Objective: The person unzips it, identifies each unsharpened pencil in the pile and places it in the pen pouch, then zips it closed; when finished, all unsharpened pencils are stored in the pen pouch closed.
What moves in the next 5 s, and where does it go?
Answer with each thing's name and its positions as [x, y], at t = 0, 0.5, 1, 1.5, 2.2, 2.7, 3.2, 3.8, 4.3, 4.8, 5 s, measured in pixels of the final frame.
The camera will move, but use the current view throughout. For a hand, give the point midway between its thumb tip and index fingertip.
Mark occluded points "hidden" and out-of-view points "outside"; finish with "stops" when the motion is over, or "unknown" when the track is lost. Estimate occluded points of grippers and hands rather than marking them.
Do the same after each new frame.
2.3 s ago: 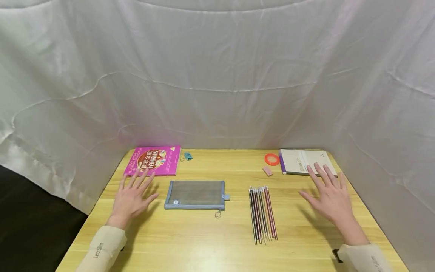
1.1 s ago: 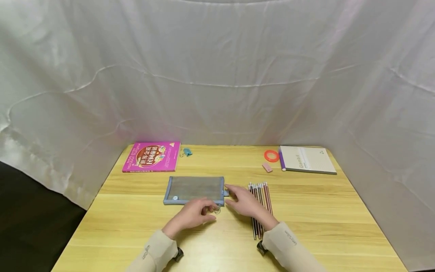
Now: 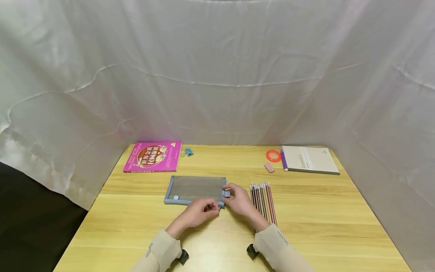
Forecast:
left hand: [219, 213] [219, 213] [219, 212] [218, 211] [215, 211] [208, 211] [199, 211] [189, 211] [181, 210] [171, 207] [167, 206]

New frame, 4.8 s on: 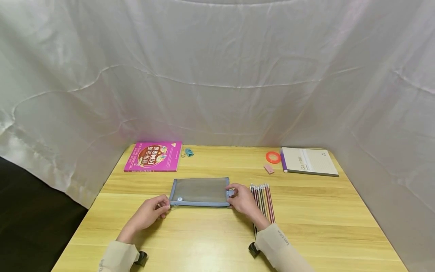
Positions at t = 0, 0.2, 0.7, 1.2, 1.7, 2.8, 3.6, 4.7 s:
left hand: [170, 207] [167, 206] [165, 206] [165, 206] [165, 206] [200, 199] stops
right hand: [227, 195] [228, 195] [230, 194] [230, 194] [230, 194] [230, 194] [230, 194] [234, 189]

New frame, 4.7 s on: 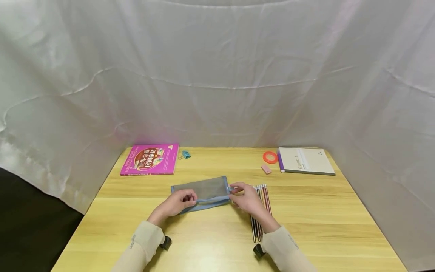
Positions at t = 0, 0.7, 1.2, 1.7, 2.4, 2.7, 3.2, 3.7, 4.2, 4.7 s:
blue-gray mesh zipper pen pouch: [201, 194] [200, 197] [201, 199] [198, 200] [202, 202] [202, 203] [203, 203] [202, 203] [203, 203] [207, 203]
red striped unsharpened pencil: [270, 208] [270, 208] [270, 208] [270, 208] [272, 210] [272, 210] [274, 210] [273, 206] [265, 201] [252, 196]
left hand: [198, 202] [200, 204] [201, 204] [203, 203] [206, 205] [206, 205] [206, 205] [206, 205] [206, 205] [211, 206]
right hand: [232, 190] [272, 189] [273, 196] [271, 198] [271, 198] [271, 197] [272, 196] [273, 192] [267, 185] [257, 179]

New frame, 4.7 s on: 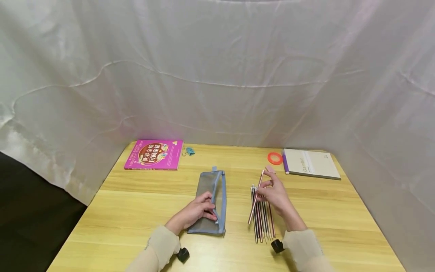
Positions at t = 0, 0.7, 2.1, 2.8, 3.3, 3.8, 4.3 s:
red striped unsharpened pencil: [256, 196] [240, 192] [226, 195] [224, 197] [223, 200] [223, 200] hidden
left hand: [213, 204] [216, 205] [218, 203] [221, 200] stops
right hand: [261, 180] [248, 175] [230, 182] stops

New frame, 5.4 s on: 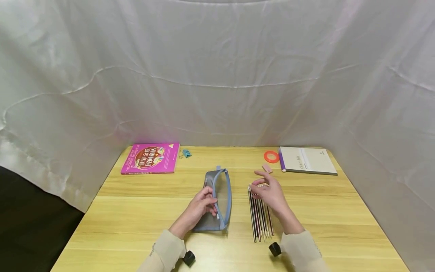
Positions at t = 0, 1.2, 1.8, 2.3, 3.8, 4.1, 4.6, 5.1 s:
red striped unsharpened pencil: [269, 212] [269, 212] [270, 209] [270, 206] [270, 210] [273, 208] [269, 203] [259, 200]
right hand: [254, 179] [269, 196] [270, 196] [271, 195] [272, 196] [275, 195] [272, 192] [262, 188]

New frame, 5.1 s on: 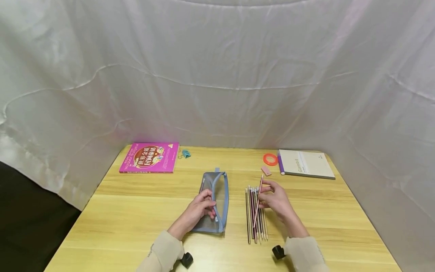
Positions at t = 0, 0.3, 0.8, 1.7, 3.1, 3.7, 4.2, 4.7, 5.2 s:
red striped unsharpened pencil: [258, 202] [249, 200] [236, 195] [228, 195] [222, 200] hidden hidden hidden hidden
right hand: [261, 189] [252, 187] [240, 183] [231, 187] [225, 189] [228, 189] [234, 189] [261, 186] [270, 190]

